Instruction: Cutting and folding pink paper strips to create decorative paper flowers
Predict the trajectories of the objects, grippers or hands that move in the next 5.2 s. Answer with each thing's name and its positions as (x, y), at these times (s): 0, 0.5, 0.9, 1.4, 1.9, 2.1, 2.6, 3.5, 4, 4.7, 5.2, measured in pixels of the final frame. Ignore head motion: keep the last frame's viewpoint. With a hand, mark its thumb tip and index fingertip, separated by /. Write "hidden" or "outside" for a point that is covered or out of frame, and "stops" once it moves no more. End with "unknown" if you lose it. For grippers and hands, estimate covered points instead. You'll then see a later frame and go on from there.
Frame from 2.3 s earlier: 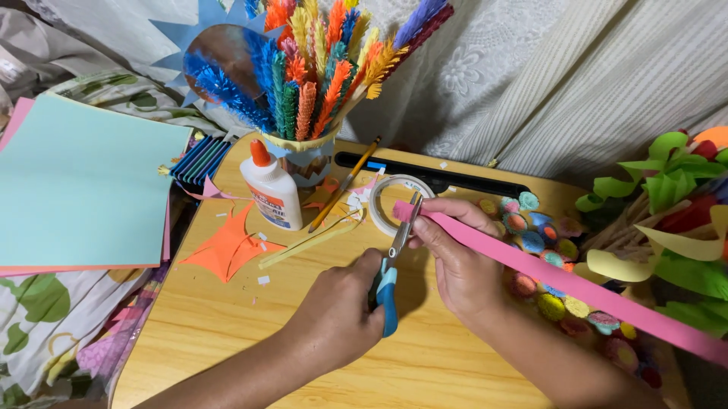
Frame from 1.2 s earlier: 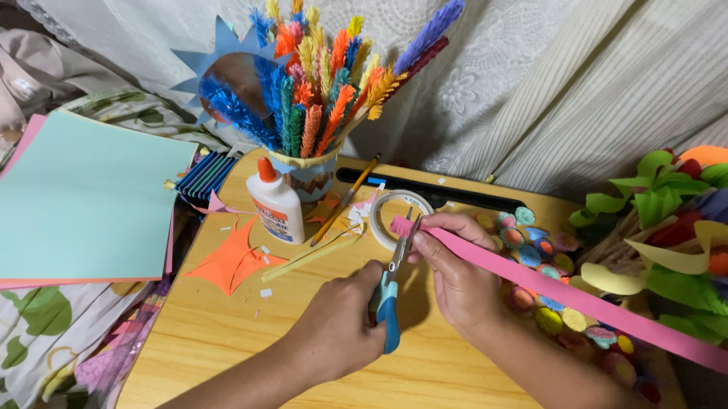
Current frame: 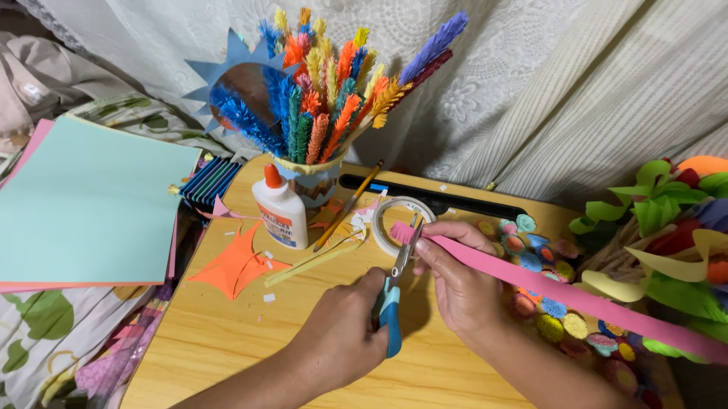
blue-handled scissors: (392, 282) (391, 281) (392, 283) (392, 280) (392, 279) (392, 279) (393, 280) (394, 281) (394, 281) (395, 281) (382, 303)
long pink paper strip: (562, 292) (572, 283) (562, 296) (559, 298) (561, 294) (562, 294) (567, 296) (570, 297) (567, 297) (565, 295) (584, 280)
left hand: (380, 326)/(383, 305) (375, 325)/(375, 305) (383, 327)/(379, 303) (385, 326)/(380, 302) (384, 325)/(380, 304) (383, 325)/(383, 301) (379, 325)/(387, 302) (379, 324)/(384, 305) (384, 326)/(382, 305) (384, 325)/(380, 306) (351, 335)/(361, 287)
right hand: (419, 244)/(425, 233) (451, 221)/(460, 210) (422, 248)/(426, 235) (417, 250)/(422, 237) (417, 249)/(425, 237) (417, 249)/(425, 235) (419, 246)/(425, 234) (423, 244)/(430, 230) (423, 246)/(430, 233) (424, 244)/(428, 234) (448, 219)/(457, 214)

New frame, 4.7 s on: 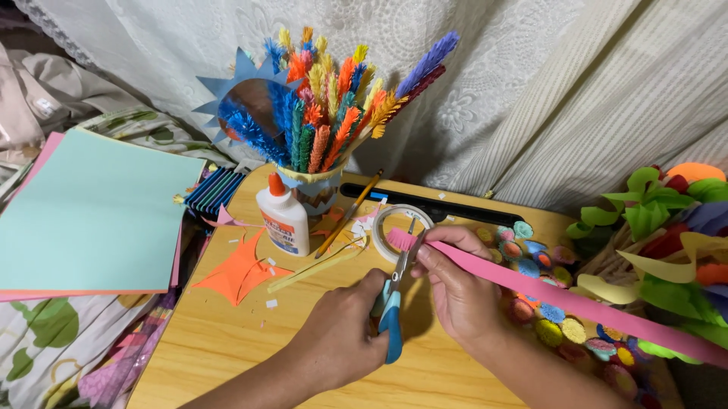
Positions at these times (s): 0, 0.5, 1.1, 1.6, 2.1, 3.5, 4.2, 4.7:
blue-handled scissors: (394, 285) (382, 308) (375, 342) stops
long pink paper strip: (560, 298) (577, 283) (570, 289) (552, 320) (542, 316) (528, 291) (536, 315) (538, 315)
left hand: (383, 329)/(380, 311) (351, 340)/(361, 292) (342, 364)/(339, 353) (379, 276)/(388, 260) (379, 273)/(380, 265) (370, 263)/(368, 258) (375, 271)/(378, 254) (374, 263)/(377, 255)
right hand: (422, 250)/(426, 239) (445, 224)/(453, 220) (422, 246)/(424, 226) (393, 280)/(393, 263) (392, 280)/(389, 264) (413, 272)/(399, 257) (396, 272)/(391, 258) (396, 267)/(390, 255)

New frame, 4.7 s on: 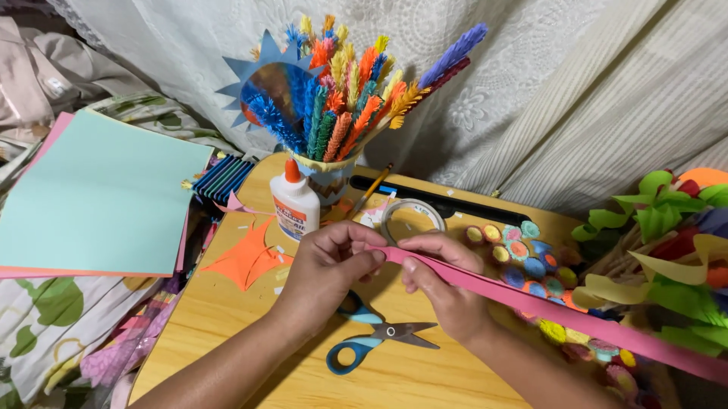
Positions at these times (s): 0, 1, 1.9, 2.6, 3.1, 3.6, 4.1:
long pink paper strip: (547, 310) (553, 289) (537, 300) (537, 300) (548, 315) (532, 326) (531, 320)
left hand: (385, 254)/(387, 246) (384, 255)/(388, 246) (390, 260)/(394, 255) (388, 262)/(378, 228) (391, 265)/(389, 244) (392, 262)/(389, 239) (391, 261)/(400, 238)
right hand: (406, 259)/(400, 247) (418, 251)/(414, 242) (412, 270)/(409, 253) (424, 265)/(414, 251) (410, 265)/(406, 253) (410, 266)/(407, 256) (416, 258)/(413, 245)

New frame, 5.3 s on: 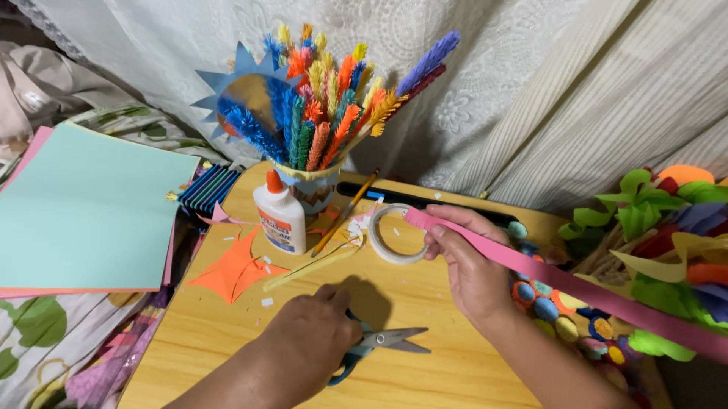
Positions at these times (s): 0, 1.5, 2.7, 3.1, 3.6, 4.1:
long pink paper strip: (565, 282) (537, 317) (535, 325) (544, 308) (546, 307) (534, 314)
left hand: (335, 355)/(339, 348) (379, 275)/(380, 238) (379, 271)/(380, 264) (370, 261)/(372, 249) (372, 262)/(376, 256) (378, 264)/(376, 260)
right hand: (434, 229)/(429, 209) (394, 272)/(399, 263) (389, 276)/(388, 259) (404, 263)/(402, 257) (395, 269)/(395, 264) (391, 274)/(389, 259)

